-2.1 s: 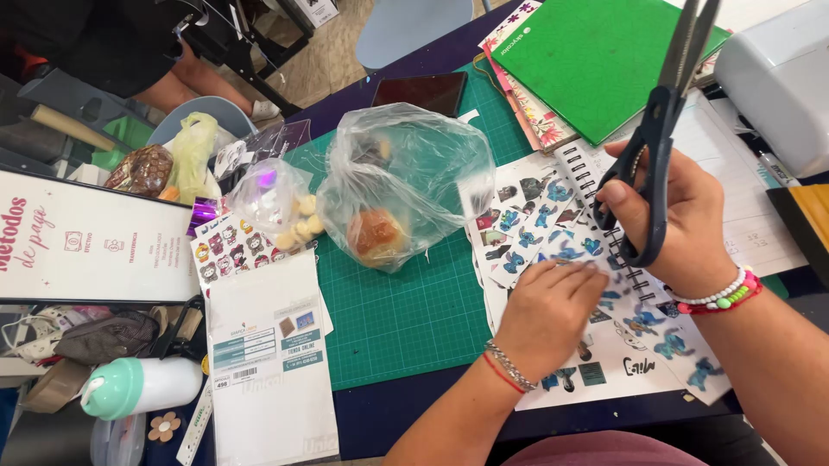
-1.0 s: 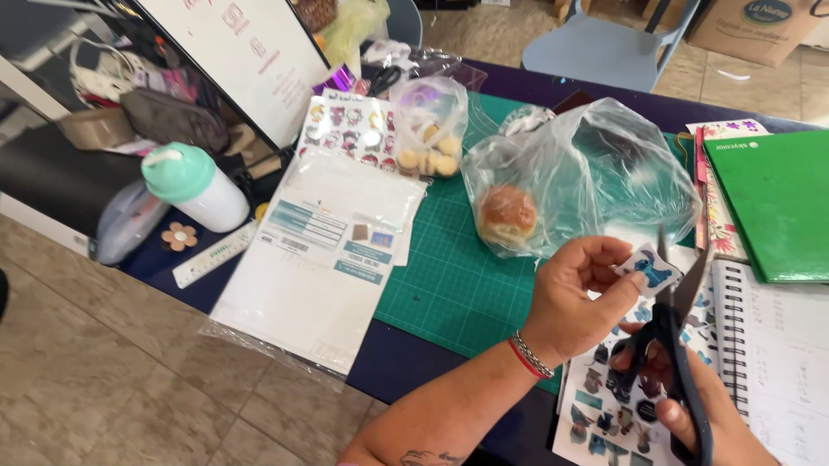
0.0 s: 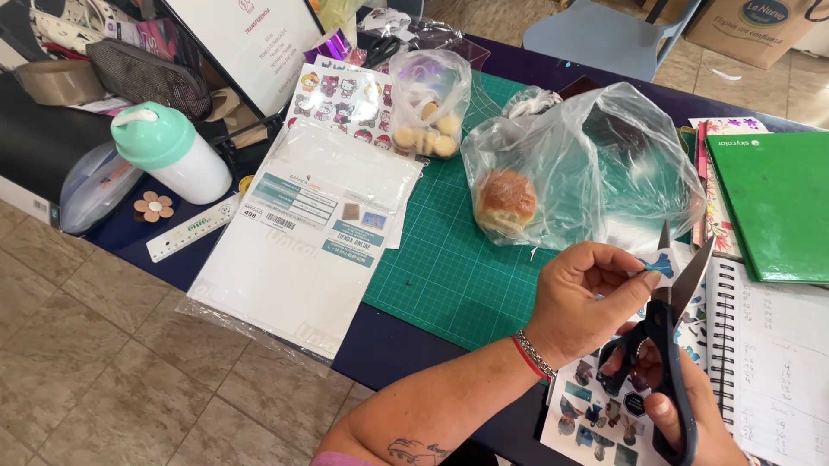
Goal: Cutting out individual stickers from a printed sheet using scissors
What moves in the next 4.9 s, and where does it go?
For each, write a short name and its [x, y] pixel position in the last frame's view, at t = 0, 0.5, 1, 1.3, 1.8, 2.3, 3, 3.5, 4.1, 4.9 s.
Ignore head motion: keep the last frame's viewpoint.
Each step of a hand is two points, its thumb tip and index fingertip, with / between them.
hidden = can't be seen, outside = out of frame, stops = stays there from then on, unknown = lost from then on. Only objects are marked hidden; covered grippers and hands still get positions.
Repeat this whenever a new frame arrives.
left hand: [655, 278]/[637, 273] [655, 281]/[635, 273] [653, 280]/[634, 270] [647, 278]/[633, 263] [656, 288]/[644, 271] [652, 286]/[645, 265] [641, 279]/[642, 256] [650, 288]/[655, 267] stops
right hand: [655, 392]/[623, 328] [654, 396]/[618, 334] [648, 394]/[619, 340] [646, 393]/[617, 343] [663, 396]/[625, 336] [663, 396]/[628, 339] [660, 401]/[628, 354] [667, 403]/[628, 349] [670, 402]/[632, 353] [671, 404]/[645, 364]

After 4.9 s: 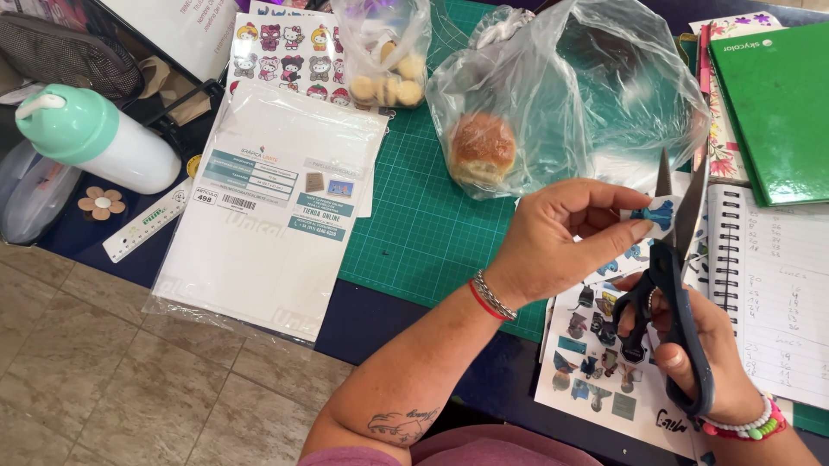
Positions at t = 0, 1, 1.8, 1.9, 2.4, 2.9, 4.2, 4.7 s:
small blue Stitch sticker: [659, 215] [653, 206] [663, 216] [664, 216] [670, 218] [655, 205] [633, 193] [627, 189]
left hand: [646, 234]/[649, 208] [633, 215]/[631, 181] [643, 227]/[645, 203] [643, 227]/[644, 205] [658, 239]/[650, 219] [634, 218]/[630, 195] [626, 213]/[612, 165] [617, 202]/[600, 163]
right hand: [668, 349]/[641, 306] [665, 346]/[647, 312] [673, 349]/[627, 282] [671, 347]/[627, 282] [672, 344]/[634, 291] [666, 345]/[626, 289] [654, 345]/[643, 320] [650, 346]/[619, 300]

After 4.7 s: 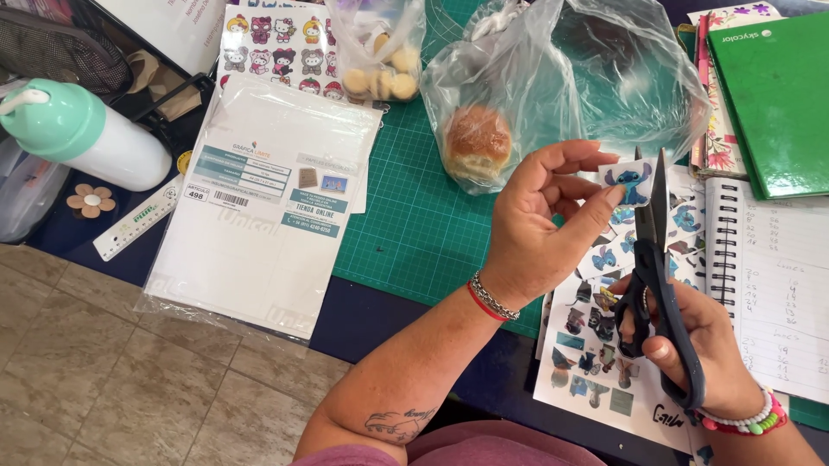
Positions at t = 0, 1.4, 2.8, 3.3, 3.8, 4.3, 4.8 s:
large dark blue scissors: [650, 261] [644, 268] [643, 269] [644, 264] [650, 263] [664, 260] [669, 259]
small blue Stitch sticker: [627, 183] [633, 189] [632, 196] [637, 199] [642, 202] [657, 208] [664, 206]
left hand: [616, 196]/[599, 156] [620, 196]/[624, 166] [624, 204]/[624, 174] [629, 216]/[633, 168] [633, 218]/[632, 178] [629, 210]/[630, 196] [634, 215]/[634, 206]
right hand: [649, 342]/[618, 295] [650, 344]/[610, 291] [651, 346]/[611, 297] [650, 349]/[610, 295] [657, 346]/[621, 296] [667, 349]/[617, 283] [668, 345]/[622, 282]

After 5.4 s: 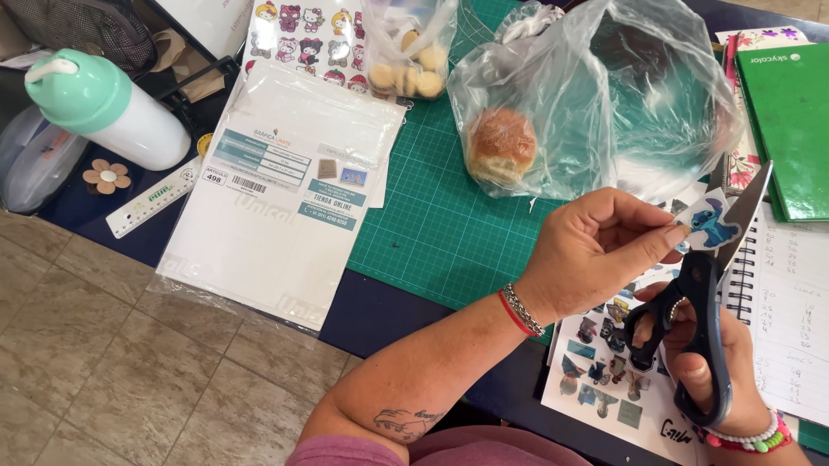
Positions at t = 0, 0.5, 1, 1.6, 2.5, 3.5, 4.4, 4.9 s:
large dark blue scissors: [698, 274] [696, 271] [693, 272] [680, 273] [694, 278] [688, 277] stops
small blue Stitch sticker: [709, 223] [708, 221] [701, 215] [698, 214] [709, 233] [692, 222] [692, 216] [681, 205]
left hand: [677, 240]/[666, 228] [676, 237]/[667, 229] [666, 228]/[659, 220] [682, 238]/[679, 223] [696, 254]/[693, 243] [667, 228]/[676, 213] [677, 230]/[681, 210] [668, 219]/[667, 192]
right hand: [692, 362]/[643, 297] [686, 354]/[645, 297] [680, 354]/[645, 300] [659, 354]/[643, 312] [684, 356]/[644, 290] stops

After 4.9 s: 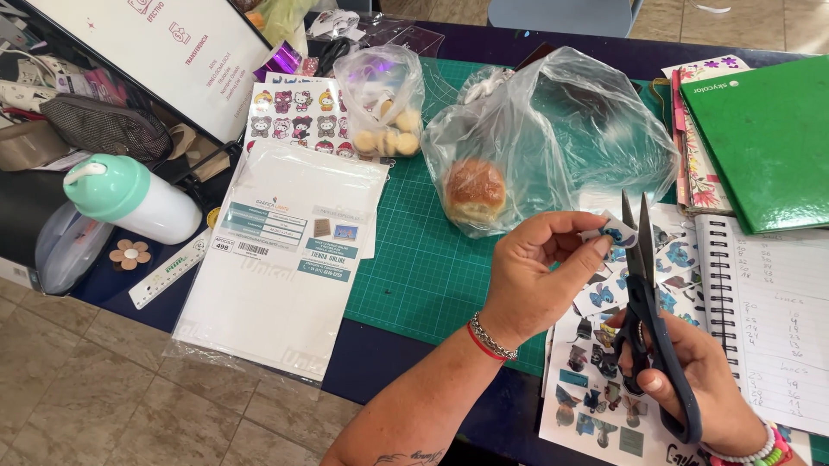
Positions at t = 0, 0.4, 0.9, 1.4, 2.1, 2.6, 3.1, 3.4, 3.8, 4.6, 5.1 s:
large dark blue scissors: [642, 296] [647, 296] [644, 296] [633, 300] [634, 303] [627, 307] [620, 312] [619, 311] [617, 310] [620, 310] [628, 307]
small blue Stitch sticker: [614, 234] [630, 242] [618, 236] [603, 233] [604, 228] [594, 229] [586, 238] [582, 238] [591, 246] [594, 248] [603, 248]
left hand: [605, 248]/[601, 224] [621, 255]/[618, 237] [612, 248]/[608, 222] [591, 240]/[582, 207] [589, 236]/[586, 214] [584, 231]/[578, 212] [581, 231]/[581, 214] [578, 230]/[583, 214] [586, 238]/[586, 216] [593, 244]/[590, 221] [596, 246]/[582, 228]
right hand: [644, 374]/[611, 325] [650, 373]/[610, 312] [649, 373]/[613, 320] [639, 375]/[606, 327] [642, 380]/[611, 333] [636, 383]/[606, 338] [630, 385]/[599, 341] [631, 387]/[600, 340] [634, 394]/[606, 353] [634, 392]/[599, 338] [641, 393]/[611, 345]

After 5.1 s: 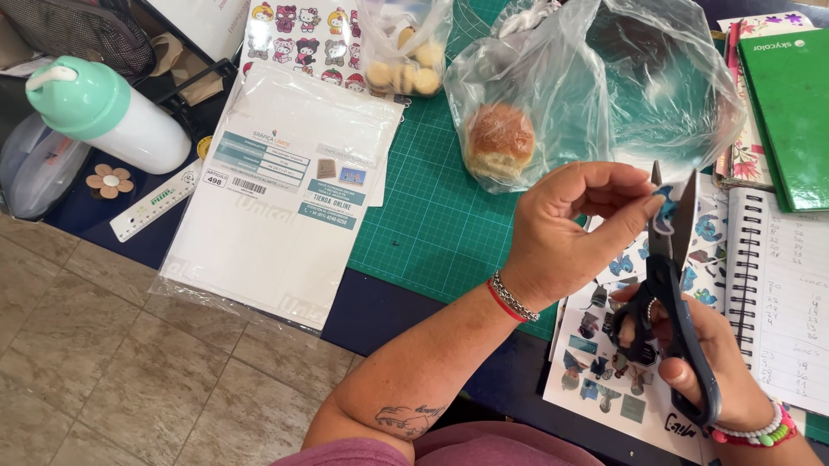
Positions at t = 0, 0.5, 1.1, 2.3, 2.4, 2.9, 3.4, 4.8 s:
large dark blue scissors: [663, 277] [664, 276] [681, 269] [681, 268] [681, 269] [685, 269] [685, 267] [667, 273]
small blue Stitch sticker: [663, 210] [664, 215] [680, 211] [679, 207] [679, 207] [682, 215] [684, 212] [651, 199]
left hand: [655, 208]/[641, 185] [661, 221]/[651, 182] [668, 225]/[671, 193] [664, 221]/[669, 192] [662, 218]/[668, 189] [667, 229]/[673, 200] [668, 226]/[674, 194] [635, 191]/[633, 172]
right hand: [671, 367]/[634, 315] [672, 366]/[616, 292] [684, 359]/[632, 289] [672, 349]/[637, 294] [671, 351]/[640, 297] [677, 353]/[639, 289] [678, 349]/[639, 290] [659, 354]/[650, 330]

